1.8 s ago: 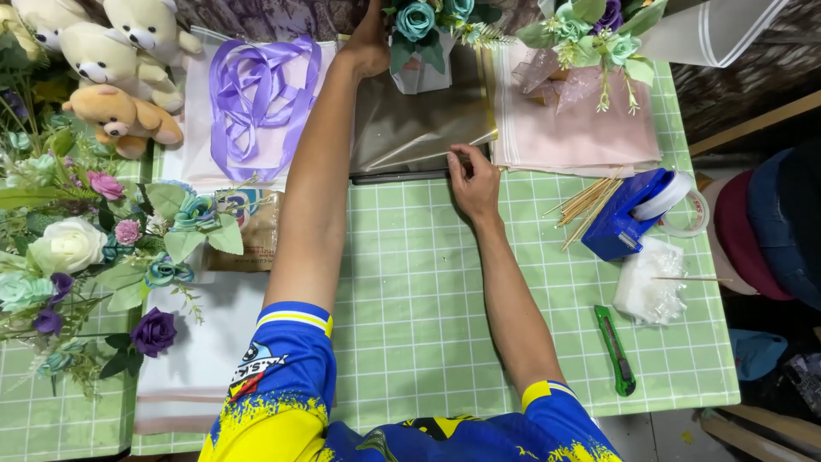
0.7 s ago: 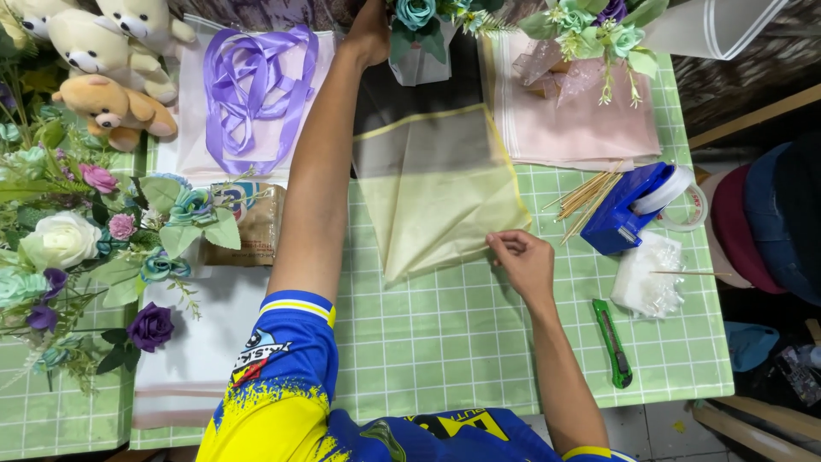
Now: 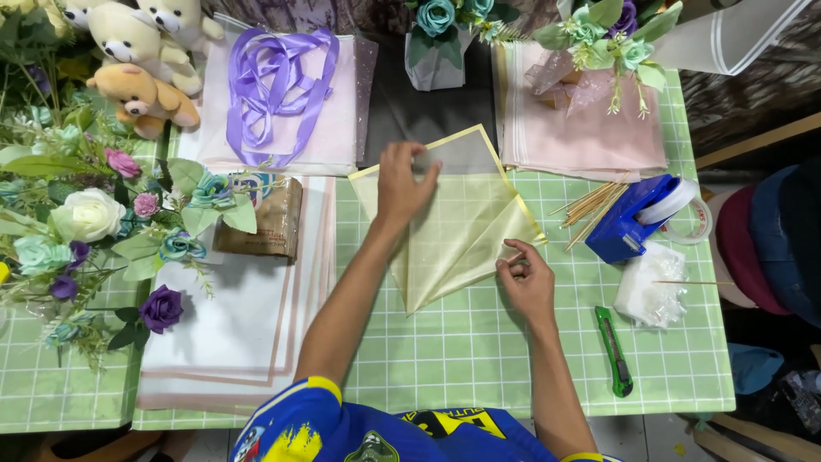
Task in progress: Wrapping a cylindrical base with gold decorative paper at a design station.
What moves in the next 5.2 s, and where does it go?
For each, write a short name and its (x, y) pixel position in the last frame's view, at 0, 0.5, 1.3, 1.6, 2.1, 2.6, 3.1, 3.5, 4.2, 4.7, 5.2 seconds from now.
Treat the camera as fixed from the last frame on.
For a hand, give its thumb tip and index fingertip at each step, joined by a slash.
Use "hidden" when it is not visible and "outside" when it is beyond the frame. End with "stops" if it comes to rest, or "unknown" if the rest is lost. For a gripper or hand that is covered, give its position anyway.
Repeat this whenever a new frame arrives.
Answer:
translucent gold wrapping sheet: (446, 214) (444, 219) (429, 193) (432, 192) (438, 181) (438, 182) (434, 184) (438, 173) (440, 172) (440, 168) (436, 166)
left hand: (440, 167)/(423, 152) (442, 227)/(418, 197) (449, 237)/(403, 187) (452, 243)/(410, 188) (454, 231)/(442, 199) (464, 248)/(445, 203) (402, 208)/(401, 185) (442, 224)/(428, 190) (454, 259)/(424, 193) (453, 260)/(427, 196) (453, 235)/(450, 196)
right hand: (502, 264)/(507, 244) (505, 262)/(503, 248) (466, 224)/(519, 189) (466, 225)/(496, 194) (477, 214)/(483, 193) (471, 214)/(478, 202) (459, 236)/(463, 222) (465, 217)/(468, 215) (458, 256)/(457, 226) (467, 227)/(469, 201) (435, 266)/(434, 241)

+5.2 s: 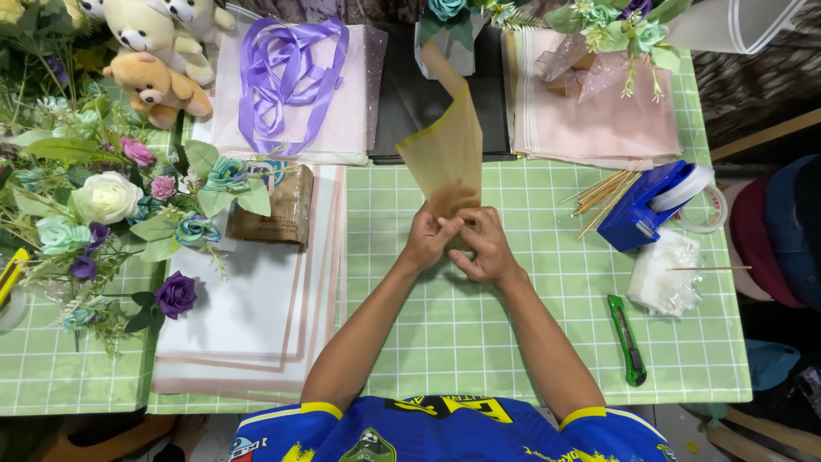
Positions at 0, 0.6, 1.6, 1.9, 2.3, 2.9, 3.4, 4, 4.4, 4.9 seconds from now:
translucent gold wrapping sheet: (449, 151) (445, 149) (447, 180) (440, 174) (435, 170) (452, 179) (449, 174) (452, 176) (448, 177) (444, 177)
left hand: (466, 221)/(463, 182) (437, 199)/(439, 174) (401, 226)/(409, 198) (375, 174)/(379, 168) (359, 176)/(369, 174) (376, 183)/(373, 179) (371, 182)/(367, 173) (403, 204)/(365, 168) (399, 199)/(377, 175) (394, 208)/(376, 184)
right hand: (447, 252)/(446, 228) (495, 195)/(538, 172) (515, 192)/(579, 170) (505, 194)/(565, 168) (515, 188)/(544, 171) (542, 183)/(541, 183) (510, 193)/(540, 173) (512, 190)/(538, 174) (489, 206)/(524, 173) (493, 205)/(523, 171)

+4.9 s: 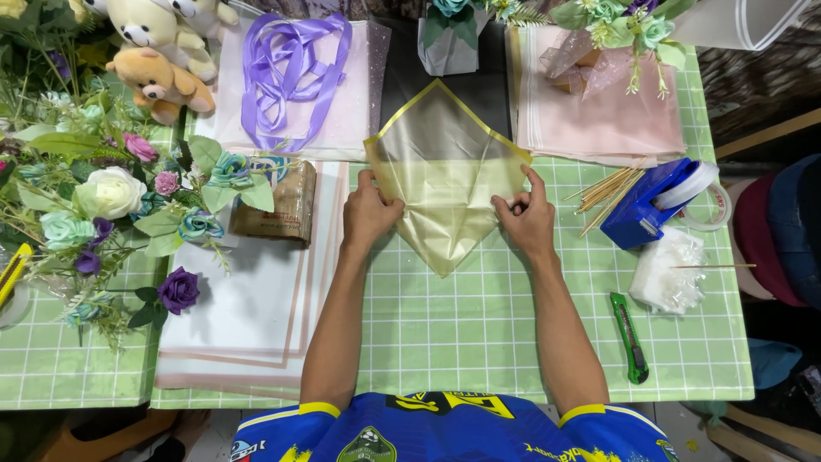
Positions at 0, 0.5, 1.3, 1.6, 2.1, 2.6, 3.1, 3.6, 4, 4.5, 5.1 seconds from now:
translucent gold wrapping sheet: (445, 173) (447, 176) (457, 182) (457, 182) (445, 181) (445, 180) (447, 183) (453, 188) stops
left hand: (395, 204)/(377, 180) (412, 191)/(384, 181) (436, 230)/(432, 202) (442, 228)/(436, 197) (442, 229)/(436, 198) (439, 217)/(435, 195) (448, 220)/(444, 189) (452, 234)/(450, 203) (454, 236)/(447, 196) stops
right hand: (495, 201)/(525, 167) (496, 204)/(521, 168) (509, 203)/(527, 166) (529, 204)/(527, 167) (464, 212)/(452, 193) (452, 216)/(453, 188) stops

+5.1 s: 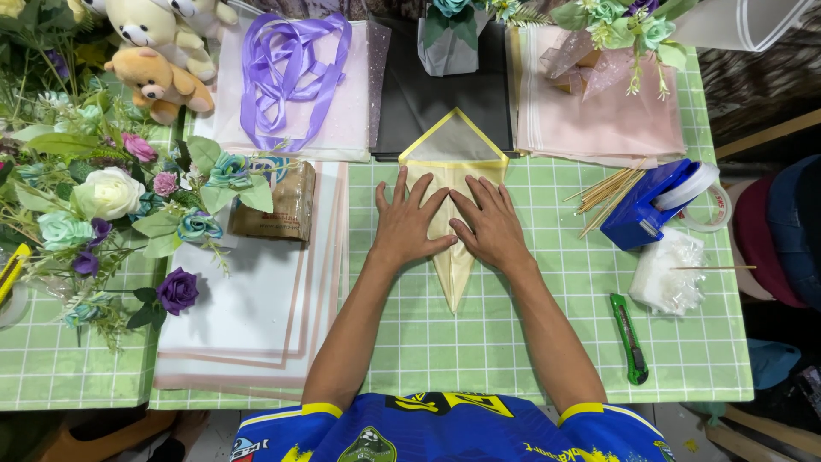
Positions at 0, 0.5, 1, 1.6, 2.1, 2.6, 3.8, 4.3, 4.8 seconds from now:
left hand: (455, 242)/(446, 193) (456, 243)/(446, 193) (445, 222)/(423, 188) (416, 205)/(404, 187) (431, 229)/(405, 190) (423, 231)/(417, 217) (468, 263)/(460, 194) (468, 264)/(452, 189) (469, 265)/(450, 190)
right hand: (449, 221)/(449, 193) (454, 218)/(449, 193) (453, 219)/(449, 193) (453, 219)/(449, 193) (454, 219)/(449, 193) (453, 219)/(449, 193) (453, 219)/(453, 195) (452, 218)/(452, 193) (462, 228)/(479, 201)

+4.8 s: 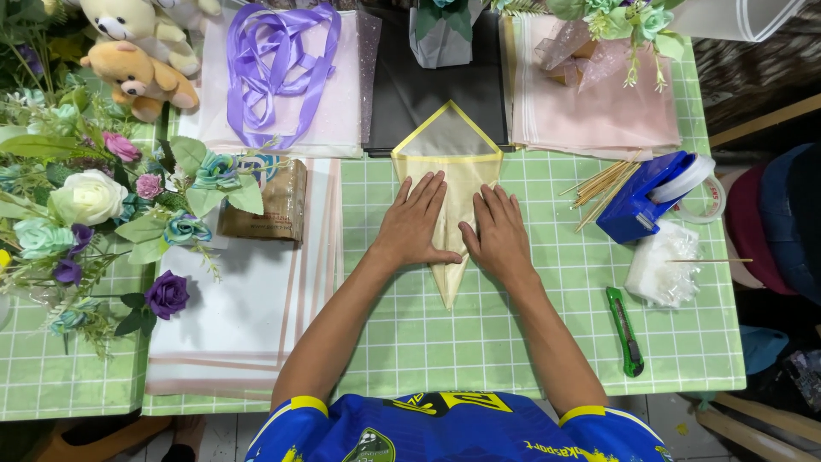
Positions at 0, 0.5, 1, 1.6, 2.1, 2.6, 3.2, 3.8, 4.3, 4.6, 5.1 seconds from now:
small piece of clear tape: hidden hidden hidden hidden hidden hidden hidden hidden (628, 228) (624, 226) (599, 224)
right hand: (458, 224)/(475, 196) (462, 195)/(496, 166) (460, 245)/(483, 205) (460, 246)/(478, 202) (589, 210)/(600, 192) (657, 210)/(676, 201) (655, 210)/(677, 207) (635, 222)/(651, 235) (630, 224)/(642, 239) (630, 223)/(638, 240) (602, 222)/(619, 237)

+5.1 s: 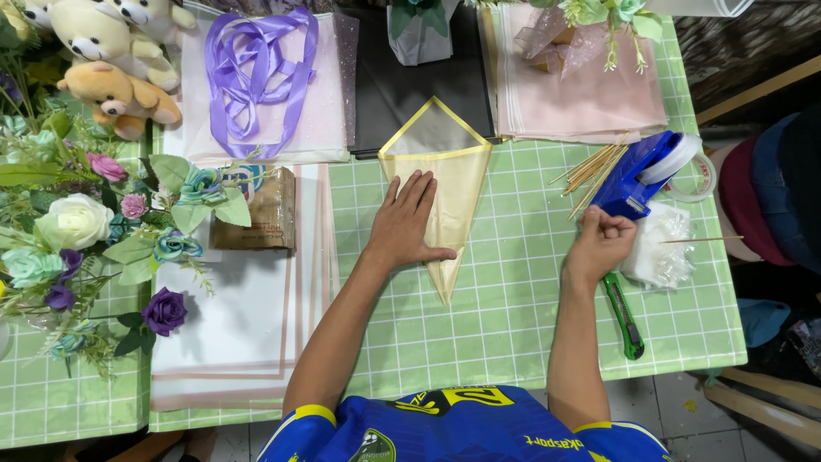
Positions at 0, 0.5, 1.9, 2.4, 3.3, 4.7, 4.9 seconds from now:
small piece of clear tape: (591, 210) (444, 169) hidden hidden hidden hidden hidden
left hand: (459, 260)/(435, 184) (460, 260)/(435, 184) (462, 262)/(436, 185) (464, 252)/(437, 186) stops
right hand: (594, 208)/(612, 222) (447, 171)/(451, 160) (425, 169)/(420, 144) (426, 170)/(418, 135) (428, 160)/(427, 142) (429, 166)/(449, 138) (427, 171)/(460, 142)

